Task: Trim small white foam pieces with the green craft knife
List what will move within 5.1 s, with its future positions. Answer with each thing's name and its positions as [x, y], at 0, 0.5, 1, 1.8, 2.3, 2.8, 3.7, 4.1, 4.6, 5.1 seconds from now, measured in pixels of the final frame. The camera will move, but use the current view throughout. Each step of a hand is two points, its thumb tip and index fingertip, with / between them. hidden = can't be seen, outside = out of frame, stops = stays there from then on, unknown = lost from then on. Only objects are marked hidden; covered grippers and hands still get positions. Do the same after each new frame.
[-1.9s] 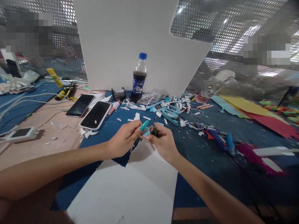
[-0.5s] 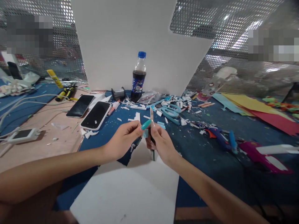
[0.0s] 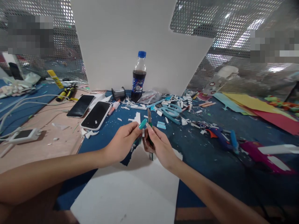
small blue-and-white foam piece: [143, 133] [144, 133] [145, 133] [148, 129] [152, 123] [152, 124] [143, 127] [142, 127] [134, 118] [137, 123]
left hand: [143, 126]/[141, 135] [147, 127]/[143, 138] [148, 127]/[142, 137] [145, 128]/[140, 137] [138, 117]/[134, 127] [127, 112]/[126, 102] [142, 130]/[147, 120] [143, 130]/[145, 121] [138, 120]/[134, 117] [141, 127]/[141, 119]
right hand: [147, 126]/[148, 138] [144, 129]/[146, 136] [146, 127]/[146, 139] [151, 121]/[149, 138] [155, 116]/[149, 131] [153, 117]/[154, 134] [150, 122]/[149, 131] [148, 122]/[148, 130] [151, 121]/[146, 125] [147, 124]/[150, 133]

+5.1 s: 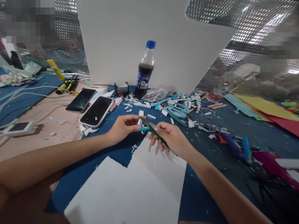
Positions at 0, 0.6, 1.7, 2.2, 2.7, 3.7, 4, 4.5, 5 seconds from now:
green craft knife: [158, 136] [158, 133] [154, 133] [153, 132] [152, 132] [167, 129] [163, 132] [159, 131] [170, 126]
small blue-and-white foam piece: [140, 123] [141, 124] [143, 129] [143, 129] [143, 129] [143, 123] [144, 128] [144, 131] [154, 121]
left hand: [145, 128]/[145, 119] [144, 127]/[146, 119] [145, 133]/[147, 126] [145, 133]/[147, 127] [145, 132]/[146, 126] [142, 118]/[147, 122] [145, 122]/[142, 125] [146, 122]/[140, 125] [139, 126]/[144, 115]
right hand: [152, 125]/[154, 135] [153, 125]/[155, 136] [150, 129]/[154, 138] [150, 129]/[153, 139] [150, 130]/[153, 140] [161, 117]/[159, 123] [153, 123]/[154, 127] [148, 130]/[148, 130] [156, 122]/[159, 122]

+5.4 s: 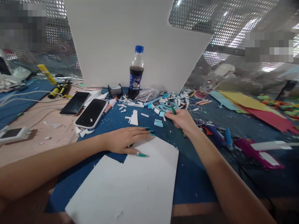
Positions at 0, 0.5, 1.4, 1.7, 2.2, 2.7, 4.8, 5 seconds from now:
green craft knife: [176, 116] [171, 116] [169, 114] [167, 115] [168, 115] hidden [218, 107] [219, 106]
small blue-and-white foam piece: [162, 114] [159, 117] [158, 117] [157, 118] [157, 119] stops
small notched white foam board: [130, 184] [130, 184] [130, 184] [130, 184] [130, 184] [129, 181] [188, 90] [189, 82]
left hand: [139, 156]/[153, 136] [139, 154]/[151, 137] [139, 153]/[152, 138] [139, 153]/[152, 138] [139, 153]/[151, 138] [137, 147]/[151, 136] [138, 126]/[136, 114] [137, 118]/[135, 109]
right hand: [164, 114]/[167, 116] [161, 116]/[165, 118] [160, 116]/[161, 114] [158, 116]/[159, 116] [158, 117]/[160, 116] unknown

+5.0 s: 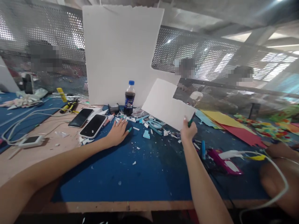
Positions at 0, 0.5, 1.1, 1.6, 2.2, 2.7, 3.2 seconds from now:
green craft knife: [190, 123] [191, 115] [175, 114] [173, 115] [163, 118] [160, 117] [159, 118]
small notched white foam board: [167, 105] [169, 97] [159, 101] stops
left hand: [129, 131]/[128, 123] [130, 137]/[131, 126] [131, 134]/[130, 121] [131, 134]/[129, 136] [126, 129]/[129, 123] [130, 129]/[134, 120] [132, 125]/[140, 120]
right hand: [185, 117]/[185, 123] [186, 110]/[186, 114] [170, 111]/[178, 111] [169, 113]/[175, 112] [162, 115]/[169, 113] [158, 114]/[163, 115] [157, 118]/[160, 118]

